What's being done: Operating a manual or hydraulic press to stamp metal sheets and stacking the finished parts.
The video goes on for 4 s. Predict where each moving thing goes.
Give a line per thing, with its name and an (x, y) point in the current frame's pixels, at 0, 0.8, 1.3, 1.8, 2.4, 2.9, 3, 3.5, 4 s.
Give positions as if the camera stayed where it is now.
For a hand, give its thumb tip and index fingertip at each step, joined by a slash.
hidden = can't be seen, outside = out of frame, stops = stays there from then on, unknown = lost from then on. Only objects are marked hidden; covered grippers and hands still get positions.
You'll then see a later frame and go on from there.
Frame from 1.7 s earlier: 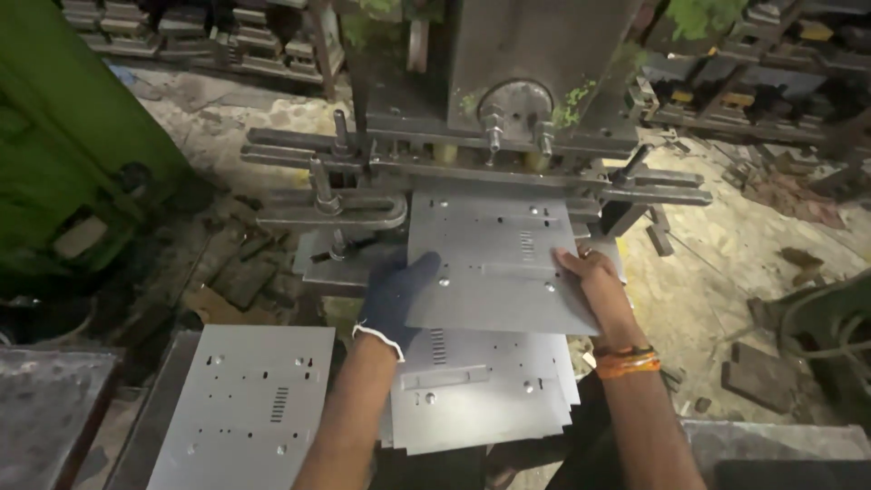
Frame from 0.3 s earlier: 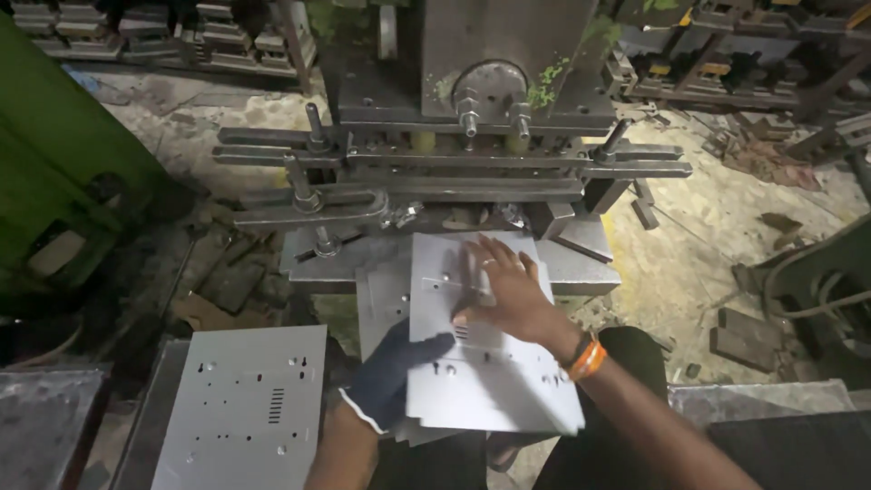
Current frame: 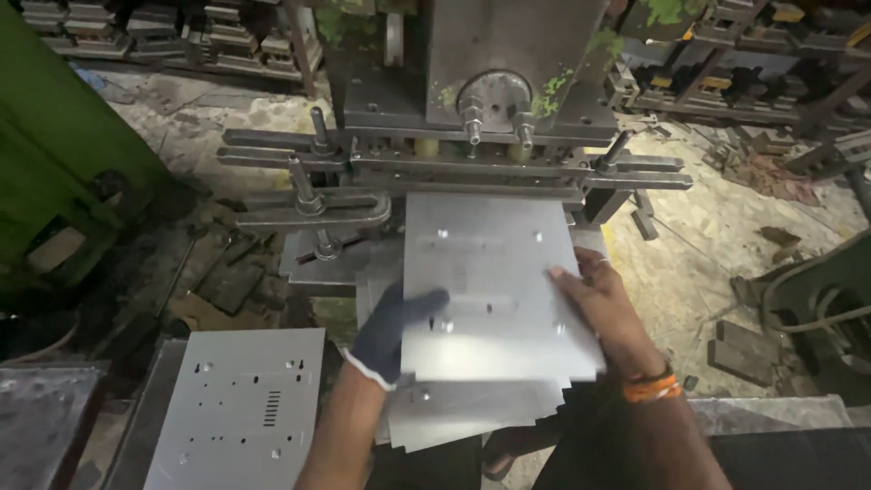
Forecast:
perforated metal sheet: (495, 286) (467, 256) (459, 291) (448, 367) stops
perforated metal sheet: (240, 408) (240, 408) (240, 408) (227, 424) (212, 419) (384, 351) (435, 323) (463, 255) (462, 259)
left hand: (443, 299)/(454, 273) (329, 266)/(345, 263) (209, 384)/(184, 378) (188, 426)/(106, 449) (204, 447)/(168, 434) (313, 392)/(299, 348) (364, 360)/(352, 317) (399, 258)/(399, 245) (389, 256)/(390, 242)
right hand: (554, 269)/(563, 252) (534, 240)/(531, 239) (539, 272)/(533, 261) (286, 469)/(307, 408) (236, 479)/(245, 461) (468, 379)/(490, 348) (518, 338)/(535, 335) (532, 269)/(523, 255) (529, 264)/(524, 254)

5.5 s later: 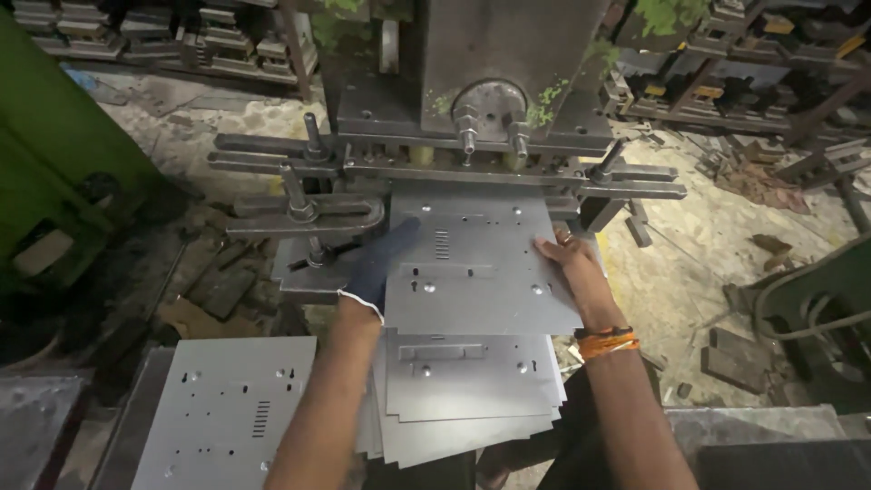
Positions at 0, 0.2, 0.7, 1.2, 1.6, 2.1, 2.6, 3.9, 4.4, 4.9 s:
perforated metal sheet: (476, 259) (468, 258) (465, 259) (468, 319) stops
perforated metal sheet: (229, 415) (229, 415) (229, 415) (229, 415) (236, 423) (219, 415) (410, 362) (476, 260) (474, 296) (516, 332)
left hand: (409, 223)/(424, 217) (394, 218)/(396, 208) (310, 289)/(322, 282) (222, 349)/(232, 345) (186, 394)/(156, 407) (160, 440)/(159, 425) (335, 400)/(343, 361) (403, 253)/(409, 252) (369, 279)/(421, 255) (472, 350)/(477, 314)
right hand: (541, 238)/(534, 239) (531, 237)/(540, 228) (528, 241)/(532, 240) (443, 312)/(433, 298) (274, 487)/(280, 478) (221, 474)/(233, 442) (479, 348)/(500, 320) (536, 235)/(534, 239) (517, 262)/(524, 249) (493, 325)/(514, 268)

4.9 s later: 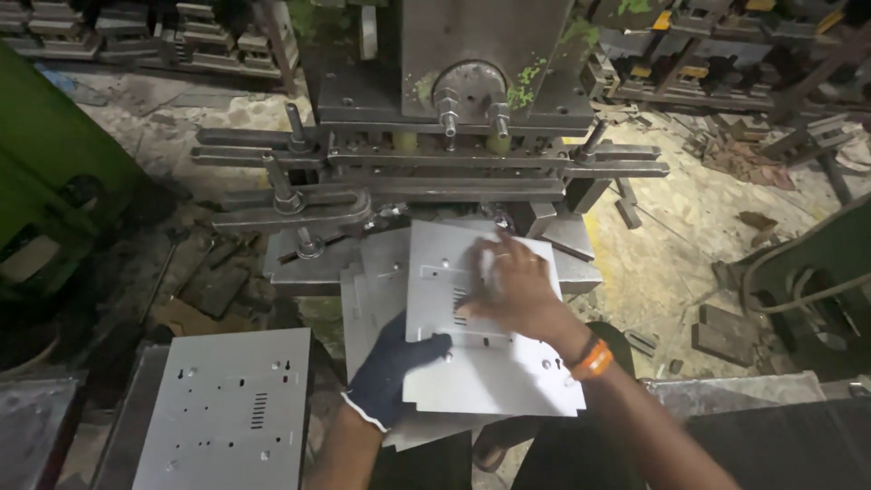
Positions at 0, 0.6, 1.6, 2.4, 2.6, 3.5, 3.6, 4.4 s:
perforated metal sheet: (487, 321) (454, 248) (457, 325) (462, 308) (446, 314) (453, 346) stops
perforated metal sheet: (227, 408) (227, 408) (227, 408) (227, 408) (227, 408) (189, 442) (192, 438) (355, 383)
stack of notched metal sheets: (388, 354) (388, 354) (450, 371) (458, 347) (445, 349) (473, 398) stops
left hand: (442, 340)/(449, 305) (391, 240)/(397, 231) (362, 316)/(332, 288) (422, 295)/(404, 288) (386, 289)/(378, 287) (127, 448)/(121, 484) (150, 459)/(128, 439) (261, 359)/(280, 339)
right hand: (467, 315)/(487, 258) (523, 237)/(520, 241) (517, 300)/(541, 277) (512, 317)/(522, 326) (502, 316)/(515, 307) (230, 478)/(226, 472) outside/(211, 476) (434, 355)/(440, 344)

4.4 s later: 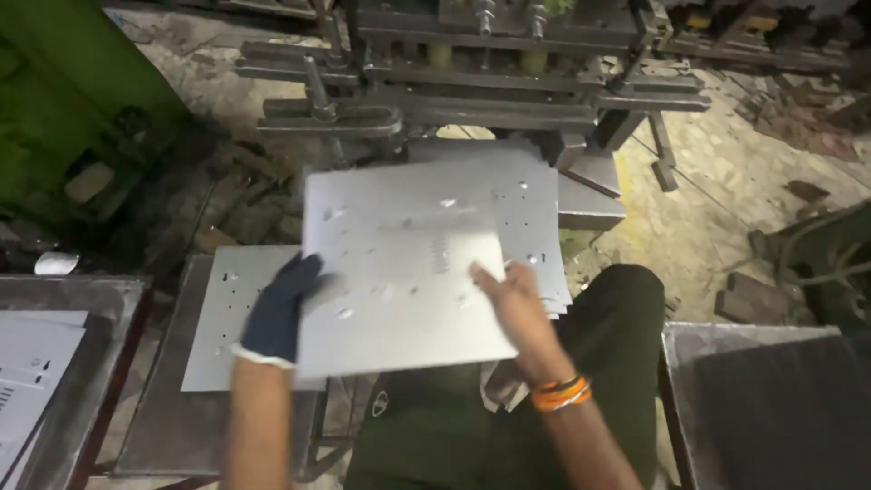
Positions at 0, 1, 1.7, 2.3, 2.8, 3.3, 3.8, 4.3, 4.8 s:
perforated metal sheet: (406, 269) (496, 159) (496, 165) (486, 244) (509, 193) (489, 175) (484, 177) (484, 233) (484, 233)
perforated metal sheet: (231, 320) (231, 320) (231, 320) (231, 320) (231, 320) (231, 320) (231, 320) (231, 320) (269, 318)
left hand: (313, 263)/(327, 252) (435, 158)/(439, 162) (432, 159)/(437, 160) (428, 201)/(463, 188) (455, 195)/(467, 179) (426, 152)/(430, 144) (371, 171)/(385, 168) (239, 285)/(213, 301) (211, 320)/(204, 343)
right hand: (471, 268)/(476, 264) (557, 156)/(554, 164) (554, 159)/(559, 172) (498, 203)/(496, 139) (559, 176)/(584, 155) (550, 148)/(563, 142) (543, 150)/(538, 145) (548, 189)/(569, 160) (300, 351)/(299, 356)

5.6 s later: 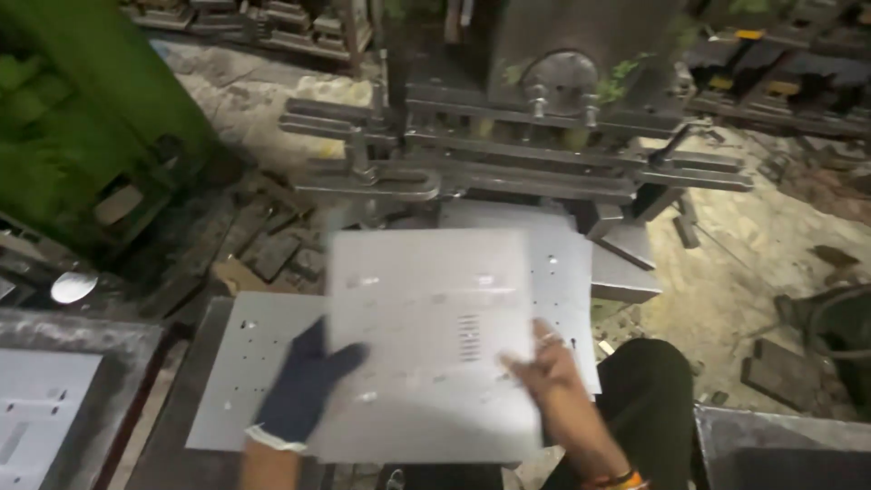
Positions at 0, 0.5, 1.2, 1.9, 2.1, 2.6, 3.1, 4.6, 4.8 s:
perforated metal sheet: (429, 343) (528, 234) (522, 237) (531, 339) (540, 300) (531, 231) (520, 235) (517, 314) (517, 314)
perforated metal sheet: (245, 367) (245, 367) (245, 367) (245, 367) (245, 367) (245, 367) (245, 367) (284, 372) (282, 379)
left hand: (364, 351)/(360, 316) (465, 220)/(468, 218) (464, 215)/(467, 213) (495, 295)/(512, 270) (495, 282)/(503, 255) (471, 198)/(479, 193) (363, 255)/(371, 255) (229, 374)/(197, 385) (231, 386)/(210, 410)
right hand: (506, 361)/(509, 325) (590, 235)/(588, 241) (586, 226)/(599, 218) (503, 297)/(527, 204) (583, 265)/(595, 236) (598, 223)/(600, 243) (586, 224)/(590, 241) (340, 421)/(342, 413) (308, 430)/(309, 419)

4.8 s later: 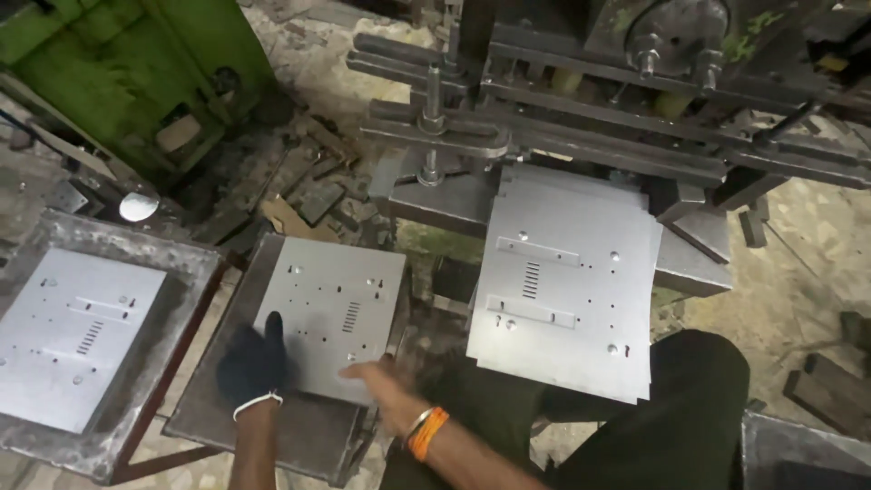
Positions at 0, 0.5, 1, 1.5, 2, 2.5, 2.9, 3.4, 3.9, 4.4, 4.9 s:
perforated metal sheet: (327, 318) (349, 311) (628, 204) (612, 190) (609, 197) (596, 322) (619, 216) (600, 201) (593, 202) (573, 262) (570, 270)
left hand: (275, 318)/(254, 338) (297, 323)/(296, 311) (547, 197)/(544, 182) (529, 177)/(533, 170) (534, 176)/(536, 168) (553, 253)/(578, 236) (565, 216)/(574, 192) (537, 169)/(542, 164) (405, 203)/(415, 201) (289, 315)/(246, 317) (280, 316)/(253, 324)
right hand: (345, 369)/(346, 359) (386, 373)/(394, 325) (681, 229)/(666, 246) (670, 205)/(662, 215) (667, 197)/(686, 188) (581, 256)/(589, 186) (686, 228)/(723, 216) (679, 213)/(683, 207) (682, 212)/(679, 200) (656, 274)/(659, 259) (354, 356)/(356, 351)

